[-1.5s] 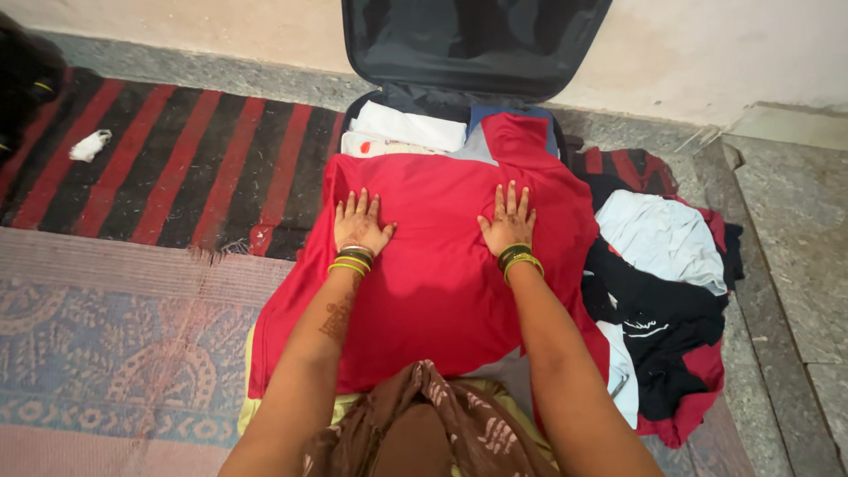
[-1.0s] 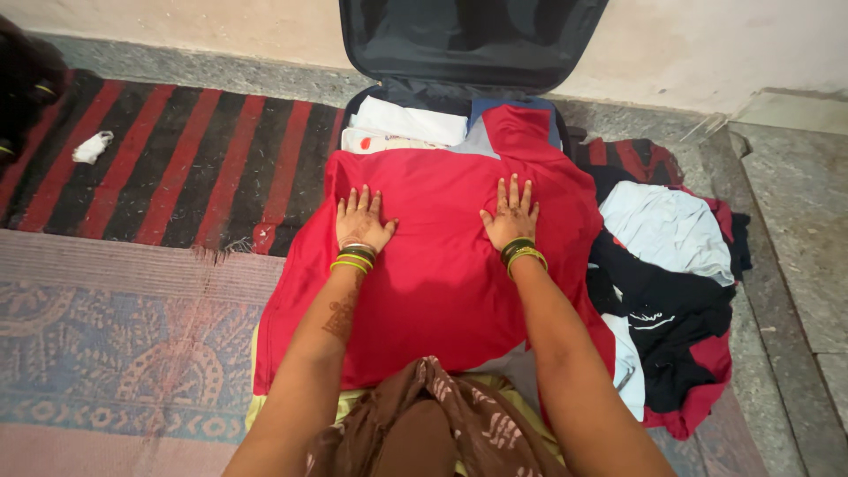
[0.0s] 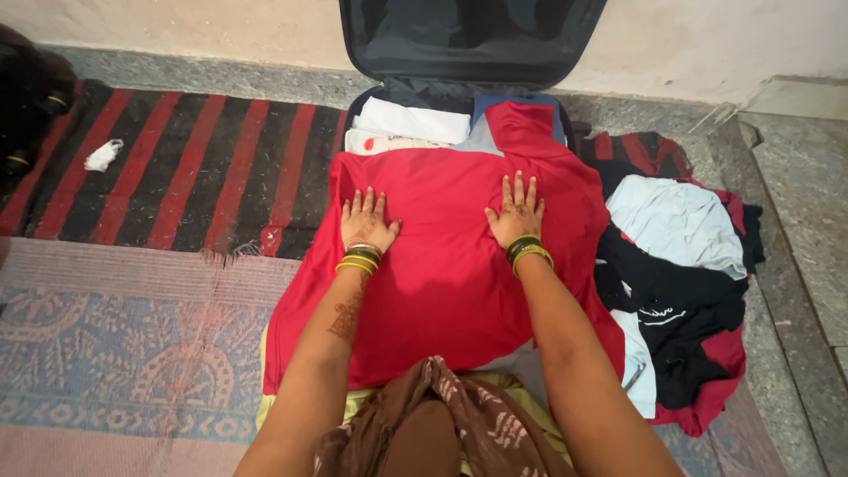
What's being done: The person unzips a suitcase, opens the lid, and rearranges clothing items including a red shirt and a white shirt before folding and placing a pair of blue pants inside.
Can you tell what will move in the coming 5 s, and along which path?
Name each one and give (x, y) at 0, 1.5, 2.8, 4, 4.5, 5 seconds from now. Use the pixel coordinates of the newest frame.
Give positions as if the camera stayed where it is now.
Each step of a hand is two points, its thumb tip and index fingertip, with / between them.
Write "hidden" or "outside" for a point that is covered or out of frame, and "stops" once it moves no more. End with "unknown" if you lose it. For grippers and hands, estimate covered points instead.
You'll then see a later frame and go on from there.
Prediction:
red T-shirt with grey trim: (439, 254) (458, 260) (408, 254) (512, 310) outside outside
left hand: (399, 222)/(381, 191) (401, 223)/(386, 199) (427, 359)/(437, 345) (449, 268)/(458, 251) (689, 448)/outside (653, 361)/(662, 356)
right hand: (486, 211)/(507, 176) (611, 323)/(604, 315) (521, 259)/(532, 224) (567, 308)/(533, 285) outside outside

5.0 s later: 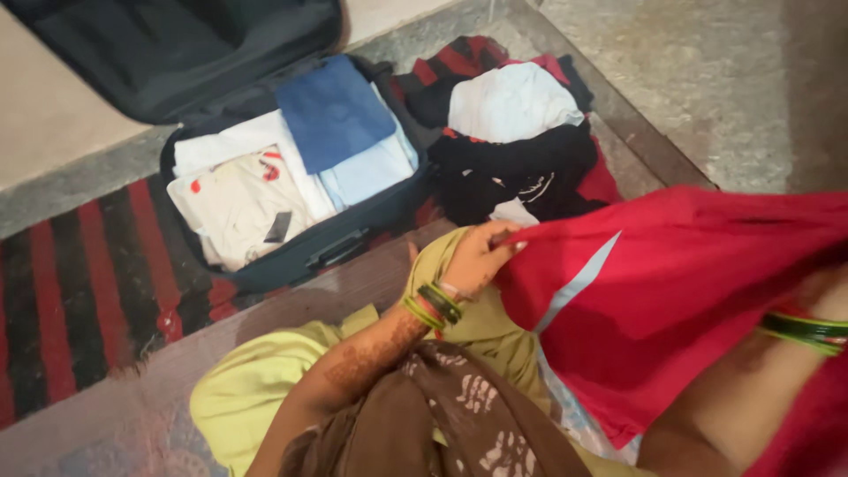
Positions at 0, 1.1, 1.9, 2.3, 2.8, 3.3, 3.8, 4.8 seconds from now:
red T-shirt with grey trim: (669, 289) (539, 139) (522, 159) (547, 156) (584, 228) (579, 215) stops
left hand: (522, 251)/(527, 243) (443, 156)/(437, 137) (514, 290)/(534, 273) (536, 283)/(558, 259) (551, 403)/(588, 375) (461, 278)/(473, 256) (392, 303)/(394, 306) (302, 280)/(288, 267)
right hand: (835, 245)/outside (564, 171)/(583, 145) (589, 194)/(611, 184) (660, 195)/(685, 184) (741, 279)/(758, 266) (528, 277)/(533, 262) (523, 332)/(517, 326) (484, 176)/(483, 163)

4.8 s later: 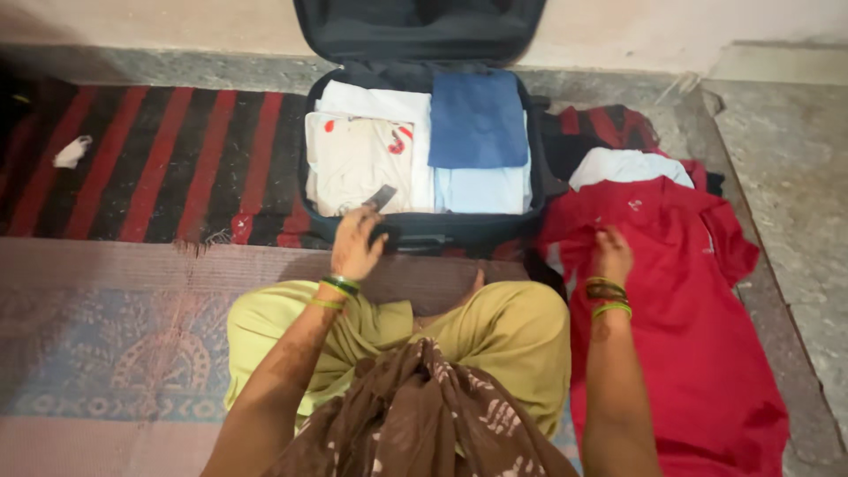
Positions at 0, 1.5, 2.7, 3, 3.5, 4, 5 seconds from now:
cream printed T-shirt: (359, 163) (371, 168) (430, 173) (427, 195) stops
left hand: (382, 238)/(377, 221) (365, 213)/(357, 191) (383, 176)/(401, 175) (372, 191)/(397, 188) (376, 193)/(406, 194) (373, 195)/(404, 195) (361, 197)/(391, 196)
right hand: (587, 230)/(592, 217) (416, 203)/(427, 194) (397, 183)/(398, 153) (387, 238)/(393, 190) (396, 246)/(390, 189) (398, 246)/(391, 190) (403, 226)/(392, 191)

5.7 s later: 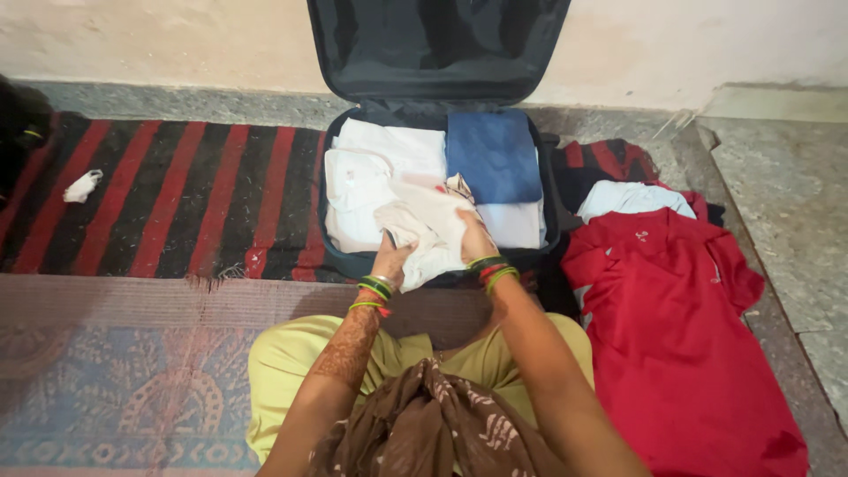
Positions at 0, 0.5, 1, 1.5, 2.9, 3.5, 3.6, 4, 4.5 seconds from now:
cream printed T-shirt: (427, 229) (440, 225) (442, 214) (440, 216) stops
left hand: (411, 241)/(401, 219) (330, 234)/(319, 215) (418, 234)/(400, 210) (418, 240)/(398, 221) (407, 240)/(402, 229) (406, 237)/(401, 227) (406, 237)/(401, 226) (398, 234)/(375, 209) (381, 241)/(368, 209)
right hand: (458, 210)/(447, 223) (575, 217)/(578, 198) (460, 229)/(467, 196) (465, 224)/(469, 199) (480, 210)/(476, 191) (510, 198)/(512, 178) (510, 197)/(505, 184) (513, 189)/(505, 183) (507, 206)/(515, 180)

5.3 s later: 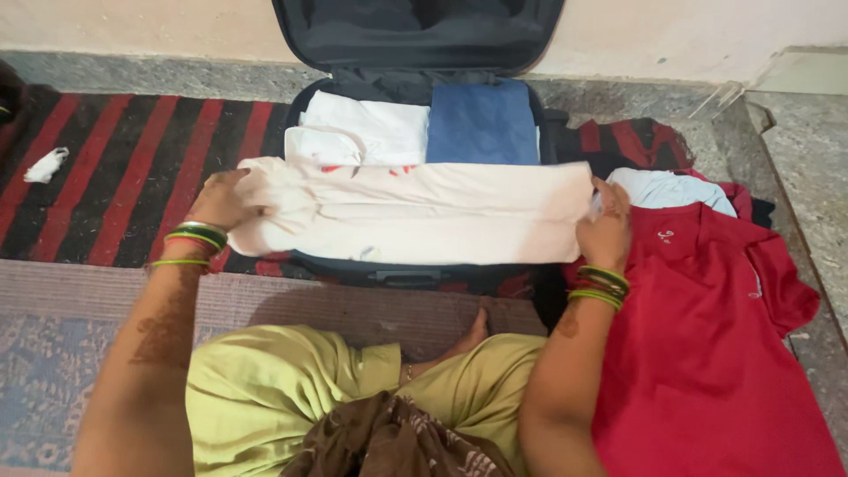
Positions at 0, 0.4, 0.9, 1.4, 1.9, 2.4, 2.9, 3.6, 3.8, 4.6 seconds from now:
cream printed T-shirt: (417, 212) (419, 211) (420, 214) (419, 213) (418, 214) (421, 209) (423, 211) (422, 186) (416, 183) (420, 192)
left hand: (266, 211)/(249, 169) (356, 225)/(344, 192) (356, 227)/(348, 198) (349, 229)/(345, 216) (350, 224)/(337, 190) (349, 220)/(331, 190) (351, 222)/(327, 180) (337, 164)/(296, 105) (340, 183)/(320, 133) (354, 227)/(340, 212)
right hand: (585, 215)/(598, 176) (488, 206)/(498, 176) (457, 225)/(475, 186) (460, 225)/(476, 187) (488, 214)/(485, 197) (517, 197)/(516, 189) (512, 192)/(536, 169) (518, 178)/(553, 138) (518, 184)/(529, 154) (481, 218)/(484, 185)

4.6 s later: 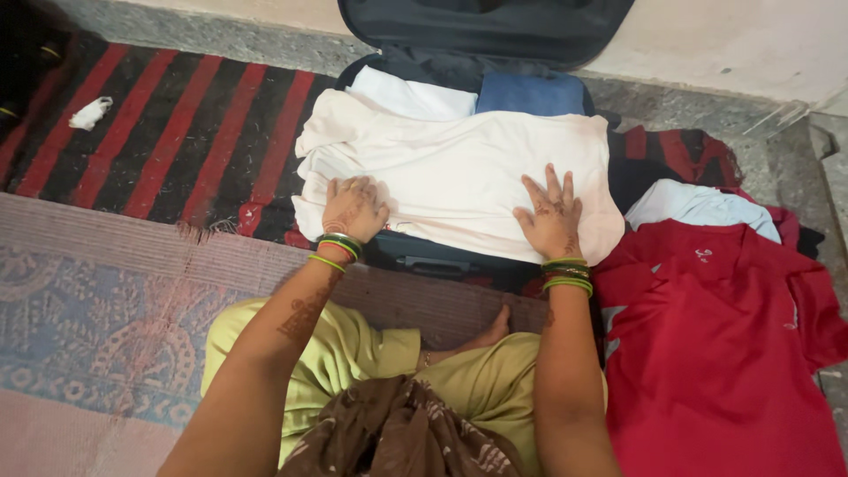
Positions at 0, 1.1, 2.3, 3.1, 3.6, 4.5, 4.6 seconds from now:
cream printed T-shirt: (457, 179) (458, 179) (457, 200) (454, 199) (453, 191) (433, 195) (433, 199)
left hand: (386, 207)/(373, 190) (381, 201)/(369, 195) (344, 310)/(347, 293) (359, 319)/(364, 278) (333, 255)/(307, 224) (373, 340)/(373, 315) (373, 342)/(374, 318)
right hand: (516, 214)/(525, 180) (578, 241)/(573, 232) (512, 232)/(538, 196) (472, 232)/(487, 195) (473, 233)/(484, 195) (374, 344)/(370, 326) (382, 342)/(378, 323)

